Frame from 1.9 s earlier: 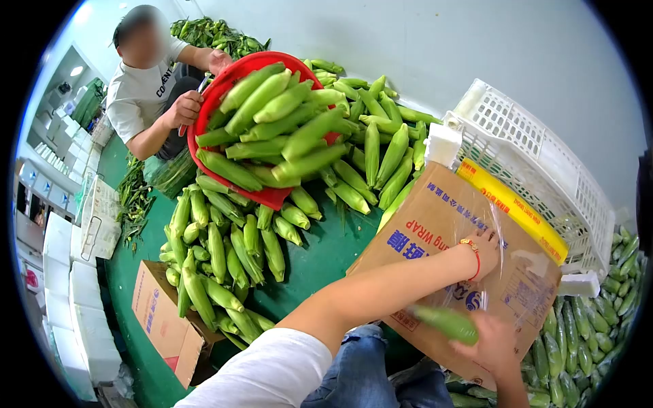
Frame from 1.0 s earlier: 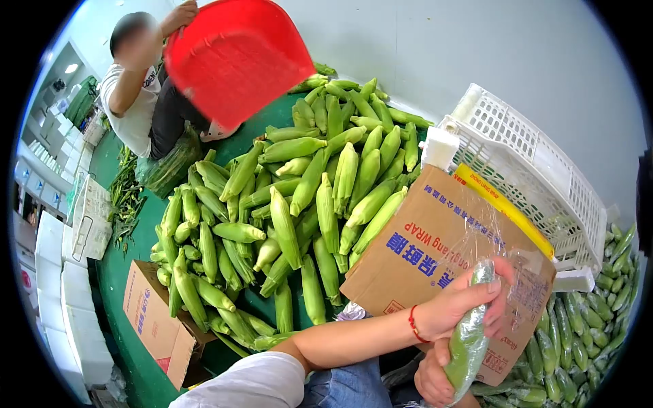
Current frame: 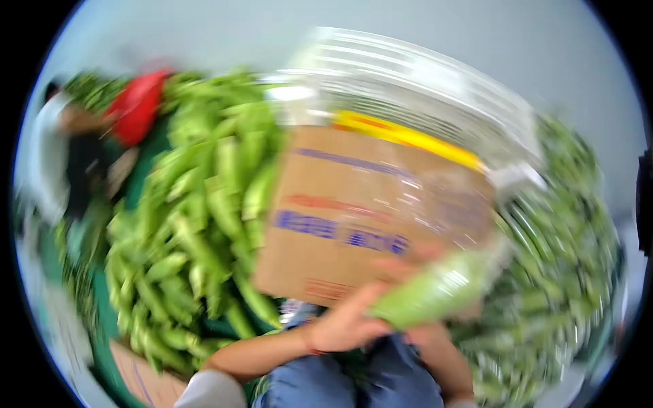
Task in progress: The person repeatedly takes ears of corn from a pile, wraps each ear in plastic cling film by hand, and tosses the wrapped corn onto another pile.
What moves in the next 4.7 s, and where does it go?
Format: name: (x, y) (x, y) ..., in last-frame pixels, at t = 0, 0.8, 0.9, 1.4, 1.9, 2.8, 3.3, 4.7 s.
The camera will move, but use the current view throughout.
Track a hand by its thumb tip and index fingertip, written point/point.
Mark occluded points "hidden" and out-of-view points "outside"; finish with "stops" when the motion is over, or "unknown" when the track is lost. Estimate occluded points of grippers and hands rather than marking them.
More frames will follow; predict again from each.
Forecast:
ear of corn: (200, 248) (200, 248) (200, 248) (200, 248) (195, 240) (387, 233) (399, 266) (411, 278)
left hand: (391, 327)/(395, 288) (330, 275)/(338, 248) (340, 245)/(346, 215) (281, 284)/(285, 283) (212, 256)/(187, 248) (329, 275)/(320, 246) (375, 269)/(376, 254) (383, 193)/(388, 178)
right hand: (402, 332)/(398, 268) (535, 333)/(540, 329) (491, 308)/(504, 293) (470, 292)/(471, 291) (452, 303)/(451, 304) (419, 241)/(431, 226) (419, 251)/(427, 248) (420, 255)/(394, 295)

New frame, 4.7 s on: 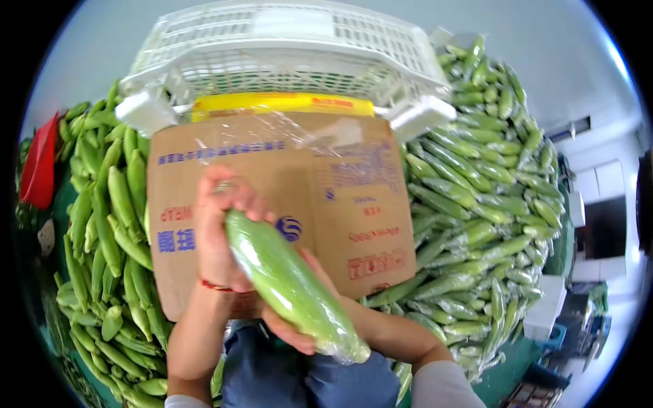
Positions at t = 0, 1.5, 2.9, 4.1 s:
ear of corn: hidden hidden (138, 281) (266, 254)
left hand: (220, 192)/(226, 169) (205, 166)/(202, 140) (155, 292)/(131, 282) (184, 289)/(182, 283)
right hand: (302, 245)/(276, 309) (356, 194)/(358, 173) (382, 284)/(382, 285) (304, 243)/(317, 229)

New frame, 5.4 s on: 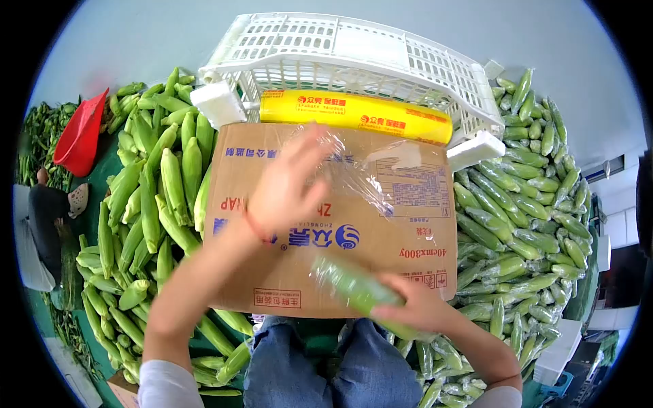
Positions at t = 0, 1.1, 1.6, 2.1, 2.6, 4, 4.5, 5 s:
ear of corn: (365, 294) (350, 284) (500, 321) (486, 319) (525, 367) hidden hidden hidden
left hand: (324, 182)/(331, 142) (259, 288)/(265, 271) (378, 312)/(400, 275) (338, 281)/(345, 251) (290, 258)/(291, 222) (269, 203)/(263, 169) (230, 254)/(229, 248) (201, 276)/(183, 264)
right hand: (370, 306)/(370, 285) (487, 250)/(459, 190) (488, 323)/(489, 318) (479, 332)/(490, 317) (517, 366)/(526, 367) (407, 234)/(411, 220) (433, 255)/(432, 256) (403, 297)/(403, 297)

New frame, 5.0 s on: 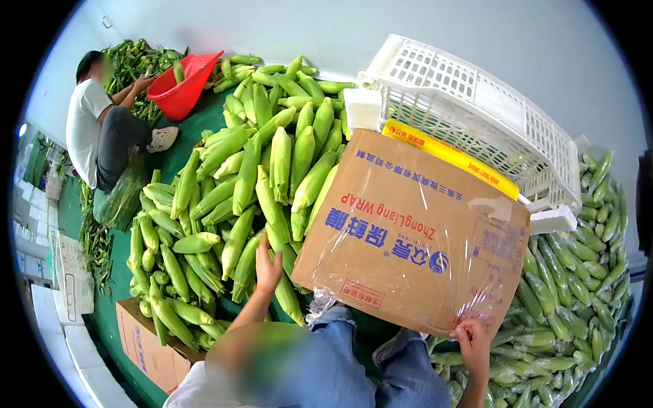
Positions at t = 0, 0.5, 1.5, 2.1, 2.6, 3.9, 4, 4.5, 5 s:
ear of corn: (271, 205) (351, 241) (430, 259) (437, 282) (421, 243) (465, 313) (534, 329) (518, 392) hidden
left hand: (279, 253)/(265, 236) (309, 271)/(309, 231) (436, 233)/(431, 228) (421, 289)/(425, 260) (423, 213)/(434, 172) (403, 284)/(398, 286) (443, 319)/(444, 277) (417, 316)/(443, 297) (392, 181)/(393, 177)
right hand: (459, 330)/(459, 330) (459, 328)/(459, 328) (457, 258)/(463, 257) (430, 297)/(448, 267) (430, 265)/(444, 235) (543, 307)/(554, 277) (567, 306)/(575, 275) (518, 396)/(511, 387) (504, 249)/(502, 248)

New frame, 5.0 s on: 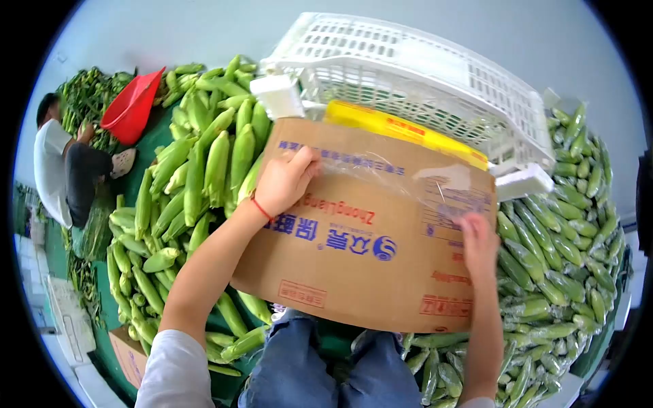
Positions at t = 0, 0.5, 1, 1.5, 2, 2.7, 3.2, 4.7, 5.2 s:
ear of corn: hidden (239, 279) (212, 260) (365, 259) (363, 243) (361, 285) (367, 233) (414, 311) (521, 360)
left hand: (315, 167)/(315, 162) (248, 286)/(231, 276) (224, 312)/(226, 266) (365, 297)/(390, 282) (347, 210)/(346, 206) (355, 300)/(361, 265) (380, 200)/(395, 155) (385, 346)/(404, 291) (346, 271)/(364, 244)
right hand: (465, 222)/(464, 221) (436, 315)/(435, 316) (431, 317)/(432, 315) (403, 267)/(418, 250) (401, 245)/(413, 240) (367, 309)/(382, 274) (381, 265)/(396, 227) (548, 303)/(548, 273) (517, 365)/(514, 353)

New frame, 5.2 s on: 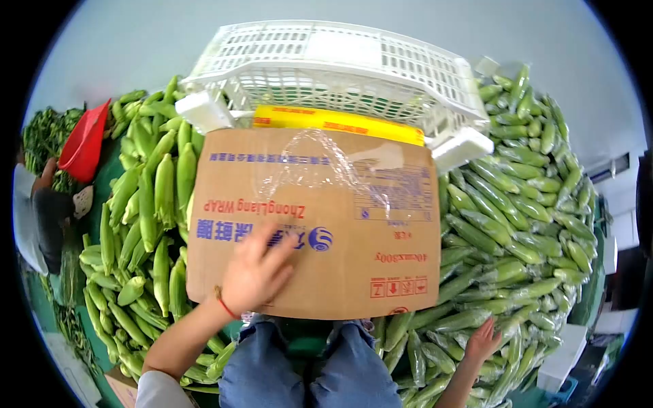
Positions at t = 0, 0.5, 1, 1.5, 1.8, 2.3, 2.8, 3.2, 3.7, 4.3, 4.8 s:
ear of corn: (161, 273) (161, 273) (155, 271) (259, 275) (327, 250) (284, 222) (295, 276) (279, 273) (271, 244) (296, 267) (344, 286)
left hand: (286, 267)/(294, 237) (209, 236)/(213, 230) (188, 307)/(169, 285) (232, 309)/(230, 272) (292, 268)/(319, 241) (222, 184)/(226, 179) (300, 287)/(290, 243) (296, 300)/(289, 259) (294, 197)/(302, 154) (291, 224)/(288, 174) (230, 222)/(244, 226)
right hand: (504, 330)/(497, 319) (421, 241)/(418, 239) (402, 295)/(400, 291) (385, 304)/(389, 300) (382, 294)/(388, 281) (328, 221)/(344, 206) (315, 283)/(335, 248) (314, 307)/(320, 267) (310, 267)/(305, 225) (347, 261)/(285, 287) (398, 302)/(417, 264)

